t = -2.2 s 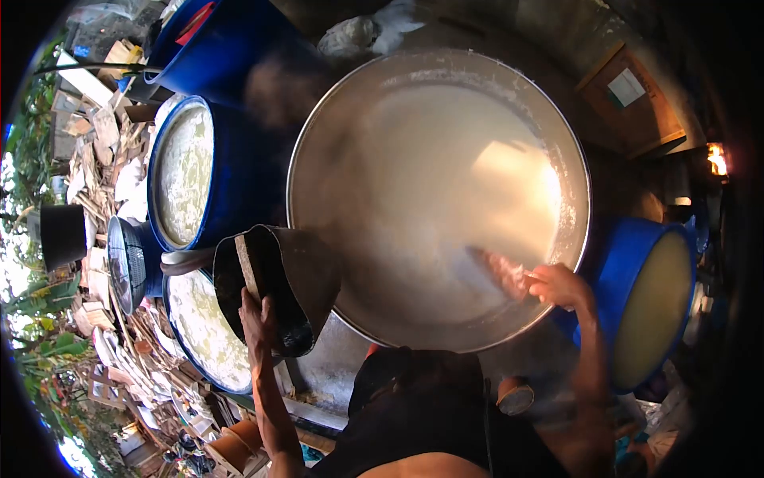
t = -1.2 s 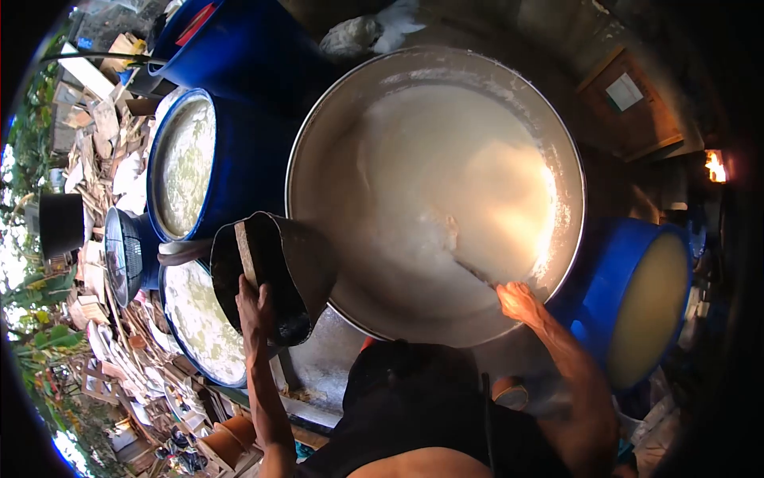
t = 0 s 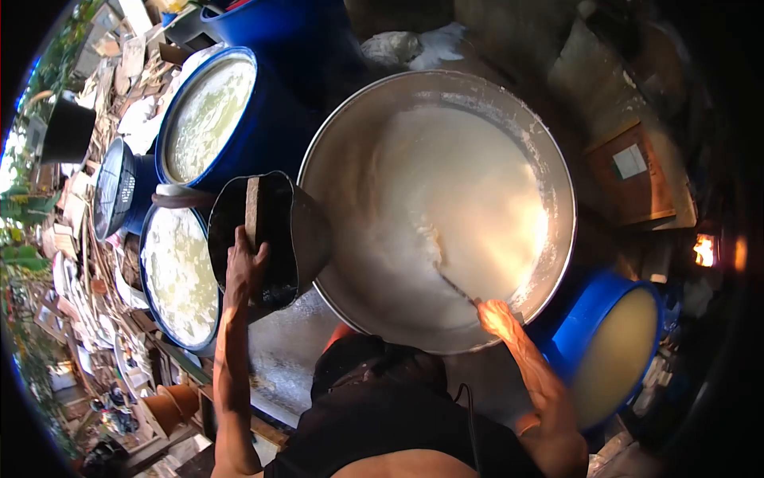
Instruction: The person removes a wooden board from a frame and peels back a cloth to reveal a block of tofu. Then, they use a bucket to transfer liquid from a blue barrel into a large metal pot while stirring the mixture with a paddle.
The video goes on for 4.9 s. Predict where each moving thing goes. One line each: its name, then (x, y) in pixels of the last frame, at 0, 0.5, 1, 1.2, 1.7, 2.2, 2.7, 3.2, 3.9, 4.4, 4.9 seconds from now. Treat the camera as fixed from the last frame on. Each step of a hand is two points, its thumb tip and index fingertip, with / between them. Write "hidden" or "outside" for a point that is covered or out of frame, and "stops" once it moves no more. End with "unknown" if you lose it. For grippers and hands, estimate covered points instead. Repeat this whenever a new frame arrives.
black bucket with wooden crossbar handle: (269, 239) (234, 211) (184, 94) (202, 107) (217, 115) (202, 112) (179, 120) (318, 218) (396, 266) (398, 260) (394, 258)
flat stirring paddle: (458, 289) (481, 274) (461, 305) (428, 308) (423, 285) (434, 301) (467, 267) (503, 261) (489, 162) (467, 285) (509, 201)
left hand: (264, 242)/(246, 228) (221, 211)/(209, 195) (167, 106)/(174, 100) (190, 116)/(199, 112) (205, 122)/(209, 126) (191, 106)/(184, 112) (166, 113)/(160, 116) (297, 211)/(292, 211) (382, 268)/(381, 272) (373, 263)/(375, 270) (364, 263)/(377, 259)
right hand: (483, 310)/(482, 305) (489, 342)/(496, 342) (445, 370)/(462, 359) (400, 367)/(406, 372) (393, 353)/(397, 358) (407, 365)/(411, 372) (459, 339)/(461, 344) (506, 324)/(506, 328) (499, 191)/(504, 194) (464, 281)/(468, 278) (519, 241)/(522, 249)

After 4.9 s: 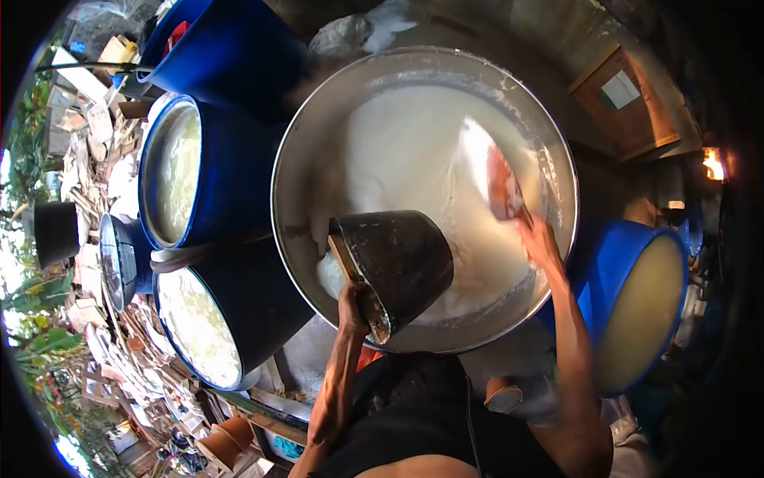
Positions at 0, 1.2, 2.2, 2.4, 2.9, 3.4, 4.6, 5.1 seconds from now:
black bucket with wooden crossbar handle: (388, 269) (387, 270) (384, 269) (385, 268) (384, 266) (382, 268) (375, 263) (371, 263)
flat stirring paddle: (498, 177) (509, 175) (496, 284) (514, 182) (468, 197) (486, 297) (471, 290) (504, 151)
left hand: (358, 283)/(372, 274) (356, 283)/(372, 273) (351, 282)/(366, 272) (350, 279)/(368, 270) (349, 277)/(366, 267) (346, 278)/(364, 268) (333, 272)/(349, 262) (327, 277)/(343, 266)
right hand: (519, 220)/(524, 227) (525, 221)/(527, 221) (527, 288)/(529, 287) (537, 226)/(540, 229) (483, 224)/(488, 217) (513, 306)/(516, 305) (504, 309)/(498, 304) (519, 187)/(521, 190)

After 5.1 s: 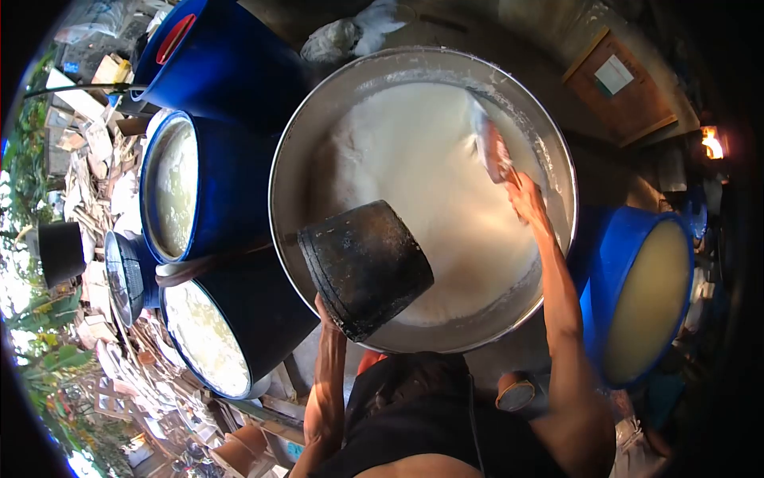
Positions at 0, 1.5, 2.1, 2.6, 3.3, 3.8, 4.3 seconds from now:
black bucket with wooden crossbar handle: (364, 268) (359, 266) (329, 285) (267, 309) stops
flat stirring paddle: (492, 146) (465, 155) (469, 282) (493, 139) (457, 262) (497, 189) (460, 177)
left hand: (321, 283)/(337, 272) (323, 283)/(337, 273) (292, 312)/(303, 300) (248, 317)/(244, 306) (257, 309)/(249, 310) stops
right hand: (509, 181)/(512, 184) (481, 179)/(484, 178) (496, 297)/(497, 287) (512, 178)/(516, 180) (485, 289)/(486, 285) (529, 228)/(533, 230) (480, 200)/(484, 194)

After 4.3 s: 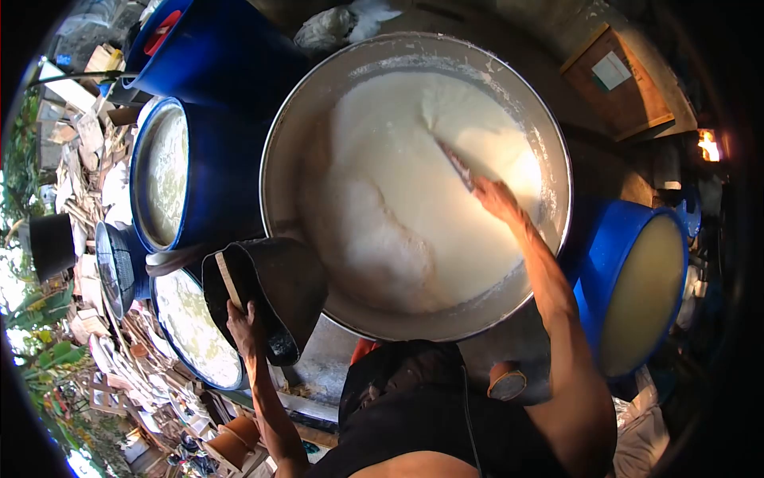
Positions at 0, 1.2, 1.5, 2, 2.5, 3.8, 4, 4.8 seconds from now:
black bucket with wooden crossbar handle: (264, 295) (263, 296) (263, 298) (254, 302) (127, 235) (158, 187) (154, 198) (140, 262)
flat stirring paddle: (456, 165) (462, 142) (451, 211) (454, 308) (450, 283) (412, 308) (431, 311) (479, 298)
left hand: (250, 297)/(238, 299) (250, 298)/(232, 296) (248, 297)/(238, 301) (231, 303)/(233, 303) (114, 252)/(115, 247) (162, 183)/(164, 186) (140, 186)/(141, 198) (125, 255)/(130, 254)
right hand: (476, 188)/(480, 182) (479, 159)/(483, 157) (472, 231)/(472, 219) (497, 316)/(500, 307) (446, 360)/(451, 354) (402, 364)/(402, 365) (423, 363)/(424, 362) (489, 347)/(486, 348)

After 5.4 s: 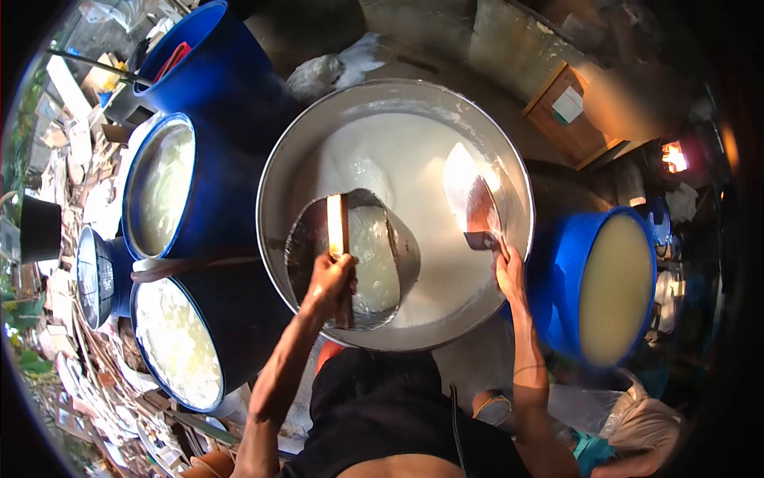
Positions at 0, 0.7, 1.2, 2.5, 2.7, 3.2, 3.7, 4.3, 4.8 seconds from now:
black bucket with wooden crossbar handle: (352, 258) (373, 272) (367, 269) stops
flat stirring paddle: (474, 201) (426, 219) (458, 270) (452, 254) (468, 172) (425, 214) (457, 273) (437, 180) (438, 283)
left hand: (352, 255)/(351, 259) (362, 274)/(361, 280) (348, 276)/(345, 280) (345, 274)/(342, 279) unknown
right hand: (499, 252)/(502, 249) (445, 234)/(446, 227) (488, 274)/(485, 264) (491, 264)/(489, 258) (487, 207)/(490, 212) (448, 235)/(446, 224) (490, 280)/(484, 269) (453, 199)/(456, 196) (461, 295)/(458, 285)

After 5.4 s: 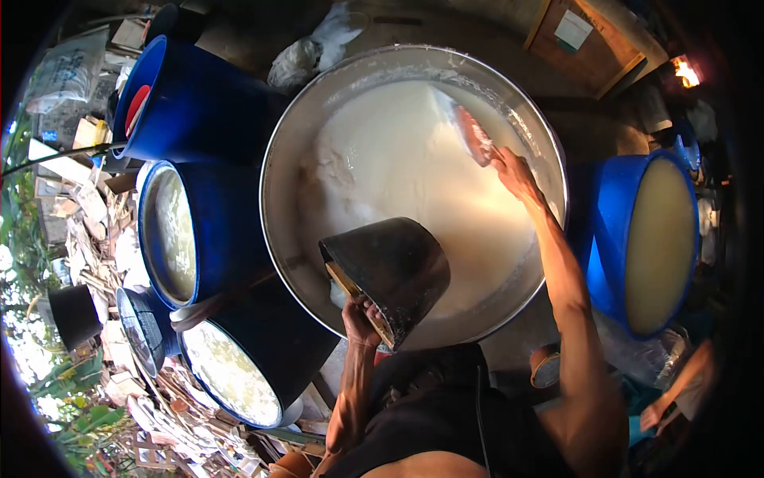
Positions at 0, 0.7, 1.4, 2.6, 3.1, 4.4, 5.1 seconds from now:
black bucket with wooden crossbar handle: (386, 275) (384, 274) (382, 272) (375, 275) (375, 279) (346, 284) hidden
flat stirring paddle: (472, 134) (476, 273) (451, 147) (454, 131) (446, 238) (457, 216) (486, 129)
left hand: (359, 294)/(361, 297) (358, 292)/(366, 284) (351, 290)/(364, 274) (340, 295)/(356, 278) (342, 292)/(357, 277) (310, 310)/(326, 296) unknown
right hand: (494, 158)/(500, 154) (495, 277)/(489, 267) (470, 163)/(472, 157) (480, 152)/(485, 151) (469, 252)/(465, 242) (483, 236)/(480, 228) (515, 170)/(520, 166)

